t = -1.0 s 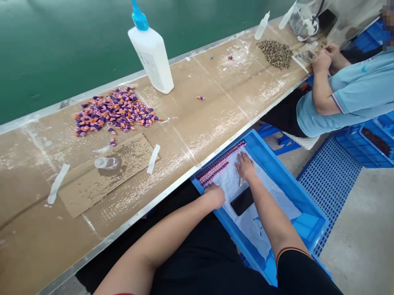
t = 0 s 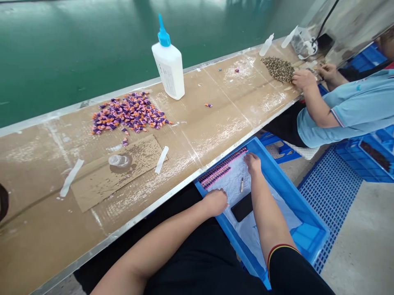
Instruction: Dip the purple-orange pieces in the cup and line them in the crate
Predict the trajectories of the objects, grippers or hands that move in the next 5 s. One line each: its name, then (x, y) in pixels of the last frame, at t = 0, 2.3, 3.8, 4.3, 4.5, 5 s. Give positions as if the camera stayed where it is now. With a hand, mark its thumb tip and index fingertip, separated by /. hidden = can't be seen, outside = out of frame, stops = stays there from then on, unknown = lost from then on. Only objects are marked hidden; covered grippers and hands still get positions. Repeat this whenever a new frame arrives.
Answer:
small pink piece: hidden hidden hidden hidden (54, 184) (42, 186)

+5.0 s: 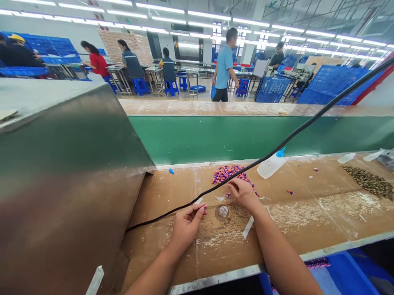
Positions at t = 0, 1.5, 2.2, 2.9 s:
purple-orange piece: (228, 183) (222, 207) (209, 210) (209, 211)
right hand: (230, 183)/(226, 186) (223, 205)/(220, 207) (212, 212)/(208, 213) (211, 215)/(207, 214)

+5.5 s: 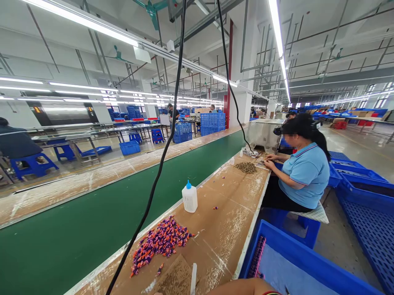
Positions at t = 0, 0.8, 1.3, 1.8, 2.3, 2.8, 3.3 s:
purple-orange piece: hidden hidden (214, 252) (274, 238) hidden hidden hidden
small pink piece: hidden hidden (213, 252) (273, 238) hidden hidden hidden

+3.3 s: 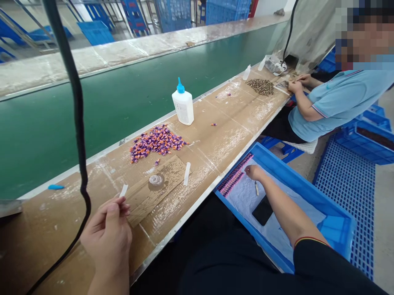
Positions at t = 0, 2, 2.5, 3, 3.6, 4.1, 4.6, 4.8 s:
right hand: (240, 173)/(242, 173) (170, 210)/(149, 228) unknown

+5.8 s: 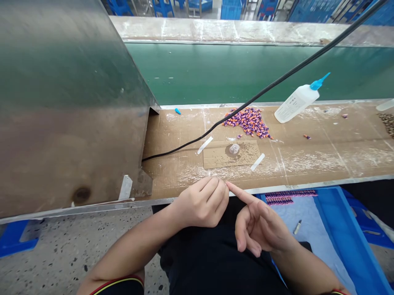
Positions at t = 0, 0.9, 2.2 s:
right hand: (254, 199)/(219, 182) (273, 189)/(221, 187) (269, 192)/(221, 191)

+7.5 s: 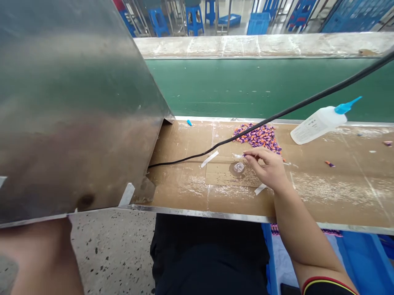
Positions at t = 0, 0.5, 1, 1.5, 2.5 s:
purple-orange piece: (245, 155) (240, 157) (237, 159) (239, 158) (233, 161)
small pink piece: hidden (224, 184) (231, 156) (233, 159) (230, 160)
right hand: (247, 155)/(243, 157) (242, 157)/(238, 157) (239, 160)/(235, 159) (239, 159)/(238, 158) (234, 164)/(231, 163)

